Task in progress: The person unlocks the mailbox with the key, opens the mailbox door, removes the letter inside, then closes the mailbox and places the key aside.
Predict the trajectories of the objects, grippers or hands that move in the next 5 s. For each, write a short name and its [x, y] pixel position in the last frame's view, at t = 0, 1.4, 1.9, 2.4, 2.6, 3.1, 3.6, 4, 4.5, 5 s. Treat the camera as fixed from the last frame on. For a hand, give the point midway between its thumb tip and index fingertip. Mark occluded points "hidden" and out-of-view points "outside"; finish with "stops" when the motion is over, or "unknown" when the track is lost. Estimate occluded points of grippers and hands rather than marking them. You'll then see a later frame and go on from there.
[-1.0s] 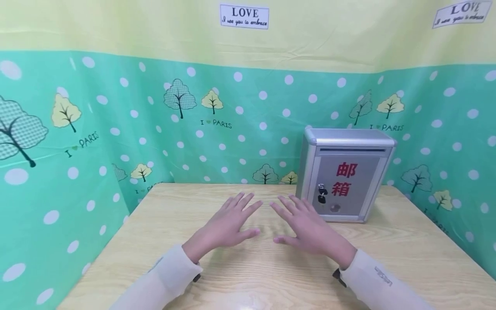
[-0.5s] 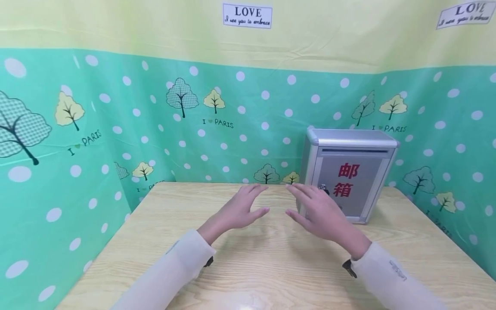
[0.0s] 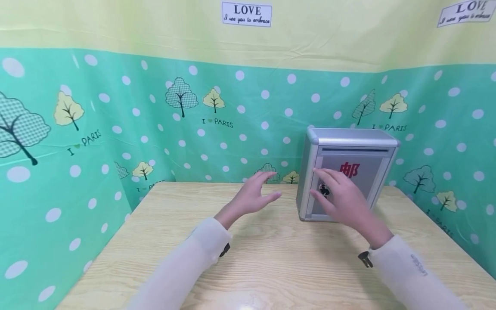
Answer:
silver metal mailbox: [347, 174] [347, 174] [348, 174] [348, 174] [348, 174] [348, 174] [348, 174] [346, 169] [337, 158] [318, 151]
bunch of black-headed keys: [324, 191] [324, 191] [324, 191] [324, 191] [324, 191] [324, 191] [322, 190] [320, 186] [310, 177] [293, 173]
left hand: [276, 184] [308, 179] [309, 176] [309, 177] [309, 177] [310, 176] [309, 173] [306, 169] [295, 159] [278, 156]
right hand: [312, 182] [386, 162] [384, 165] [381, 172] stops

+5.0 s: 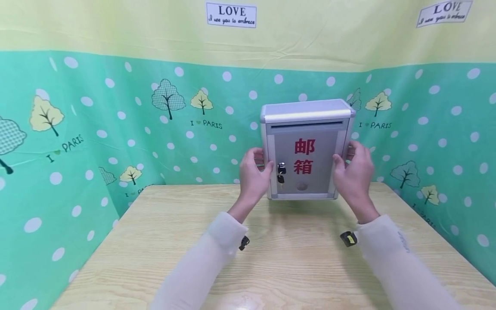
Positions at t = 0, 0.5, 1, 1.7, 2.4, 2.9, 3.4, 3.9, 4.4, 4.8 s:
silver metal mailbox: [305, 151] [288, 150] [273, 152] [263, 159] [261, 166] stops
bunch of black-headed keys: [281, 173] [264, 170] [250, 172] [242, 177] [241, 181] stops
left hand: [266, 156] [249, 152] [235, 153] [227, 160] [227, 166] [226, 168] stops
right hand: [342, 147] [323, 148] [306, 151] [293, 157] [290, 161] [289, 162] [291, 162] [292, 165] [278, 169] [262, 176]

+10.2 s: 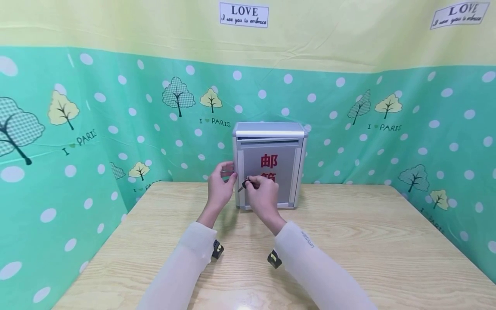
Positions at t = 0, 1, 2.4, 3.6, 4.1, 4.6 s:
bunch of black-headed keys: [245, 184] [252, 191] [269, 204] [293, 208] [300, 209] [304, 208]
right hand: [244, 181] [249, 191] [268, 205] [292, 208] [299, 209] [303, 209]

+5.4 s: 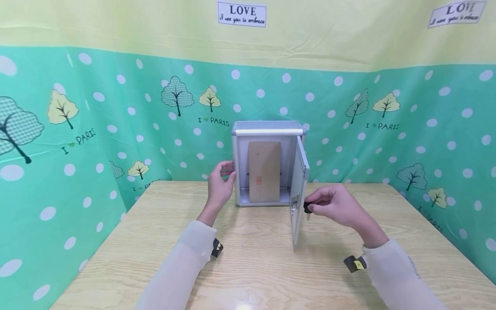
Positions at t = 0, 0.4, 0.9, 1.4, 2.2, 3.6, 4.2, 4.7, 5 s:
brown paper envelope: [264, 172] [264, 172] [264, 172] [264, 172] [264, 172] [268, 171] [270, 170] [273, 169] [276, 169]
left hand: [231, 168] [231, 168] [231, 166] [256, 173] [258, 172] [254, 174] [256, 177] [259, 176] [261, 177]

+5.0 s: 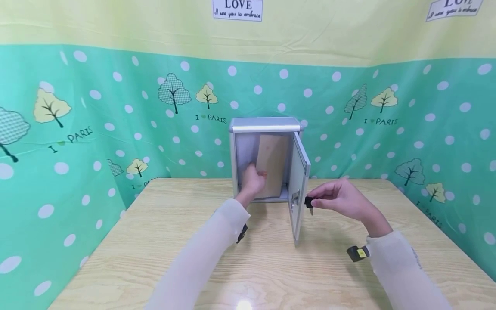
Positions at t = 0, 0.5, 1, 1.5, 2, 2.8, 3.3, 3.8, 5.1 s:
brown paper envelope: [270, 166] [271, 165] [266, 164] [250, 161] [240, 156] [211, 142] [195, 149] [201, 161] [204, 194]
left hand: [259, 174] [259, 170] [251, 172] [232, 167] [221, 161] [195, 149] [180, 155] [185, 166] [193, 191]

